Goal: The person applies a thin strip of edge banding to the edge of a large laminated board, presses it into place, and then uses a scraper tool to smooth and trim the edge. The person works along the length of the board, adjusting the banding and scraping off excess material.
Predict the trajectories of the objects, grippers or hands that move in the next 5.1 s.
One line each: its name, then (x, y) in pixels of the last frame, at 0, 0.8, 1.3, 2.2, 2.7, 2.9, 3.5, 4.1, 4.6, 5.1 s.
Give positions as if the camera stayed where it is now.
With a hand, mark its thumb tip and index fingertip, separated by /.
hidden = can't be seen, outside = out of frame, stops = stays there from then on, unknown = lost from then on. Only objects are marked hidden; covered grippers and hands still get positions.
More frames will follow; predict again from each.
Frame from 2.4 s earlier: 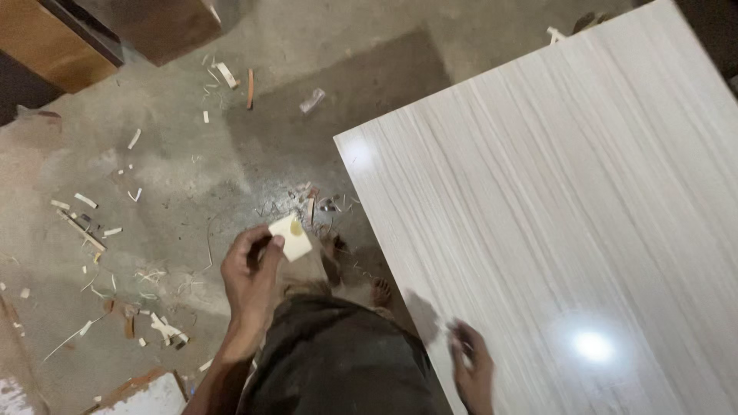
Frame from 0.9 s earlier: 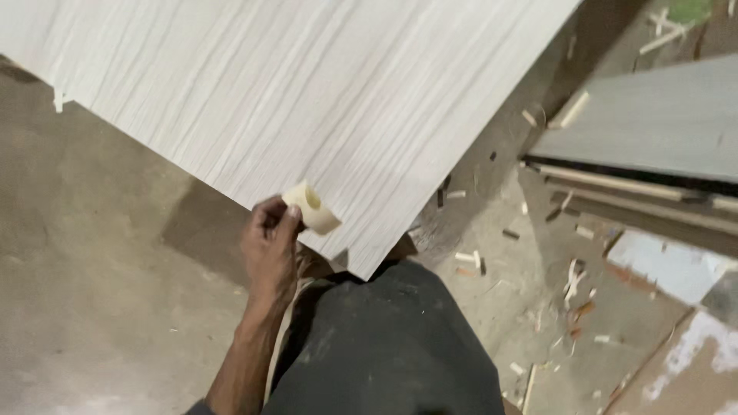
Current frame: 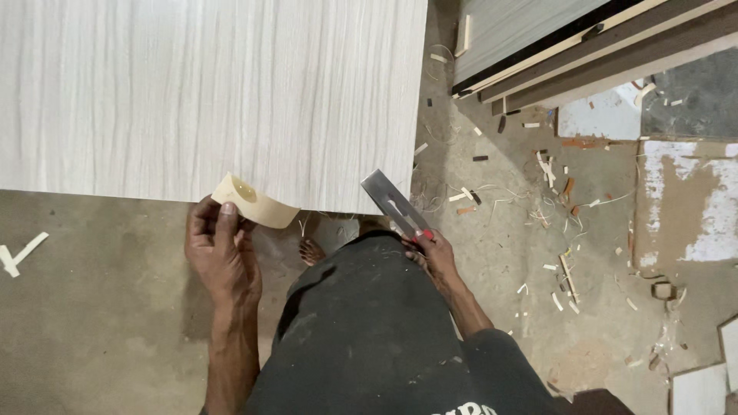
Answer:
cream edge banding strip: (255, 204) (297, 174) (316, 169) (320, 179) (320, 177) (326, 168) (372, 160) (441, 238) (460, 208) (451, 173)
steel scraper blade with red end: (395, 207) (376, 189) (432, 187) (427, 163) (437, 120) (394, 120) (363, 94) (370, 38) stops
left hand: (225, 208)/(220, 199) (269, 153)/(271, 141) (308, 147)/(310, 138) (309, 157)/(313, 154) (310, 157)/(317, 154) (314, 154)/(317, 152) (354, 162)/(347, 159) (436, 253)/(427, 253) (455, 215)/(449, 214) (449, 182)/(442, 186)
right hand: (417, 228)/(413, 227) (381, 200)/(383, 179) (417, 181)/(447, 158) (399, 136)/(422, 128) (406, 98)/(428, 94) (373, 111)/(395, 96) (397, 142)/(383, 124) (433, 141)/(423, 109) (424, 138)/(411, 113) (416, 78)/(409, 66)

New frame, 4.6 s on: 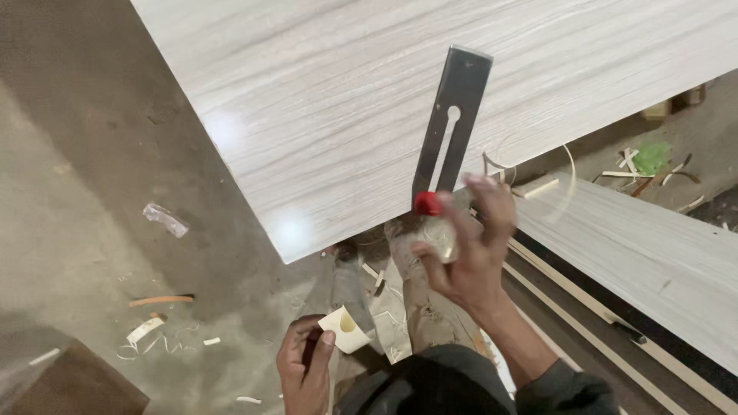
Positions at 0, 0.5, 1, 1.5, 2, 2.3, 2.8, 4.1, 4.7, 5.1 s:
cream edge banding strip: (345, 330) (388, 294) (377, 279) (433, 256) (407, 283) (450, 270) (510, 231) (507, 211) (503, 206) (493, 206)
left hand: (330, 331)/(328, 318) (373, 301)/(361, 292) (367, 296)/(345, 287) (420, 266)/(404, 257) (402, 301)/(380, 294) (418, 285)/(411, 279) (400, 263)/(382, 251) (373, 246)/(379, 222) (373, 245)/(378, 222) (365, 253)/(374, 226)
right hand: (422, 228)/(457, 183) (523, 159)/(535, 134) (414, 205)/(414, 190) (459, 276)/(454, 265) (461, 297)/(431, 251) (461, 304)/(449, 256) (503, 241)/(506, 216) (441, 227)/(450, 230) (435, 219)/(443, 224) (422, 217)/(430, 221)

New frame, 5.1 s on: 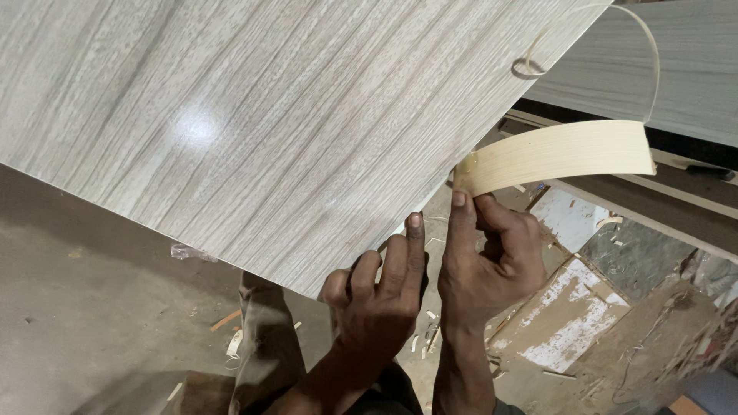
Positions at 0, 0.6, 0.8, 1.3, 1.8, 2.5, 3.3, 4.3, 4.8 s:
cream edge banding strip: (553, 152) (543, 143) (546, 139) (507, 174) (475, 187) (452, 213) (428, 237) (418, 246) (398, 243)
left hand: (409, 257)/(407, 225) (417, 260)/(404, 226) (418, 258)/(404, 225) (405, 275)/(402, 240) (402, 294)/(393, 288) (380, 313)/(369, 314) (369, 324)/(364, 316) (342, 331)/(341, 303) (349, 336)/(350, 312)
right hand: (462, 197)/(474, 200) (474, 195)/(486, 196) (470, 191)/(482, 192) (430, 226)/(443, 226) (411, 247)/(421, 243) (388, 270)/(398, 267) (376, 293)/(382, 290) (372, 302)/(378, 300) (367, 307)/(369, 297)

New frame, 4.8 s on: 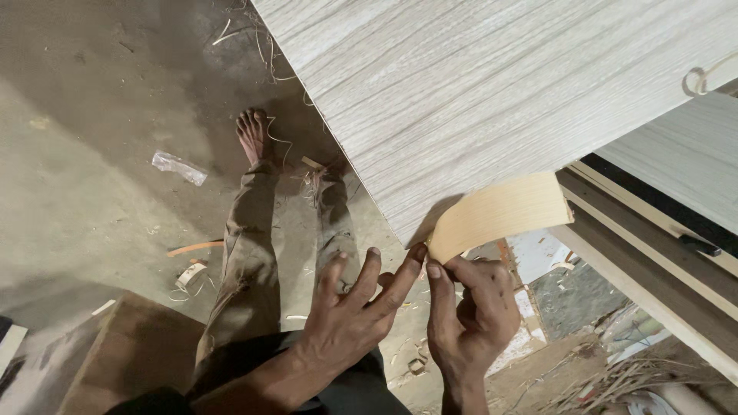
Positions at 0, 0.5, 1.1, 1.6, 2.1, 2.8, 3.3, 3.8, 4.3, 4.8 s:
cream edge banding strip: (498, 211) (476, 201) (364, 248) (436, 353) (616, 281) (628, 178) (545, 231) (477, 275) (363, 370) outside
left hand: (386, 292)/(395, 268) (385, 297)/(388, 282) (342, 323)/(338, 310) (416, 360)/(441, 343) (583, 253)/(613, 245) (632, 150)/(643, 146) (527, 207)/(550, 202) (439, 240)/(472, 236) (322, 325)/(346, 307) outside/(583, 6)
right hand: (436, 265)/(449, 255) (434, 267)/(445, 252) (382, 312)/(384, 298) (460, 367)/(444, 371) (599, 272)/(602, 240) (619, 181)/(632, 169) (536, 235)/(554, 222) (473, 271)/(483, 258) (420, 319)/(408, 296) (684, 140)/(624, 92)

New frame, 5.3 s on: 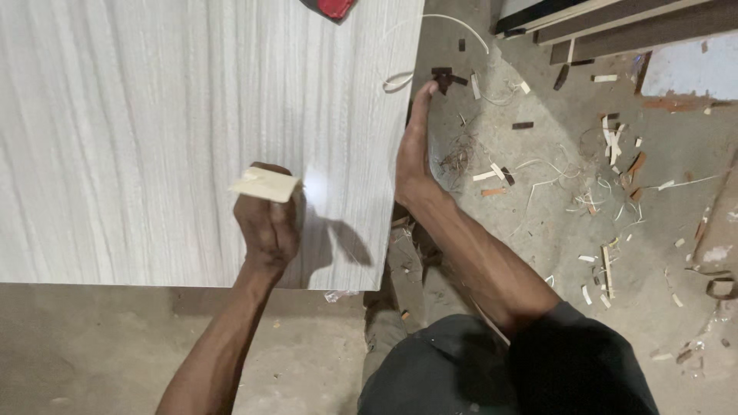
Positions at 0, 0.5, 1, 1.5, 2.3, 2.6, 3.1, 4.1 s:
cream edge banding strip: (266, 184) (265, 182) (275, 166) (242, 170) (262, 176) (271, 159) (283, 186) (206, 214)
steel scraper blade with red end: (332, 7) (332, 7) (332, 7) (332, 7) (332, 7) (332, 7) (332, 7) outside
left hand: (278, 186)/(291, 180) (274, 186)/(285, 181) (284, 181)/(290, 178) (280, 183)/(286, 169) (297, 178)/(300, 182) (294, 176)/(291, 165) (313, 184)/(308, 173) (227, 193)/(254, 185)
right hand: (431, 93)/(393, 90) (479, 59)/(455, 66) (401, 189)/(400, 176) (415, 152)/(406, 134) (448, 142)/(426, 123) (396, 241)/(389, 211) (449, 49)/(447, 17) outside

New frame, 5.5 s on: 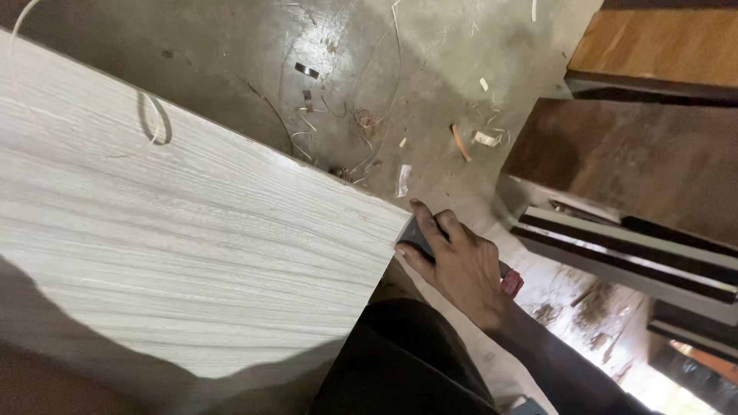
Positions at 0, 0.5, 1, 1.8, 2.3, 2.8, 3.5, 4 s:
cream edge banding strip: hidden hidden hidden hidden (158, 279) (155, 290) (198, 286) (198, 286)
steel scraper blade with red end: (450, 251) (414, 236) (343, 194) (470, 184) (481, 202) (505, 224) (506, 248) (460, 271)
right hand: (399, 251)/(415, 205) (343, 231)/(345, 171) (276, 193)/(265, 124) (445, 190)/(459, 133) (457, 223)/(466, 173) (487, 221)/(487, 199) (518, 211)/(510, 210) (566, 141)/(548, 145)

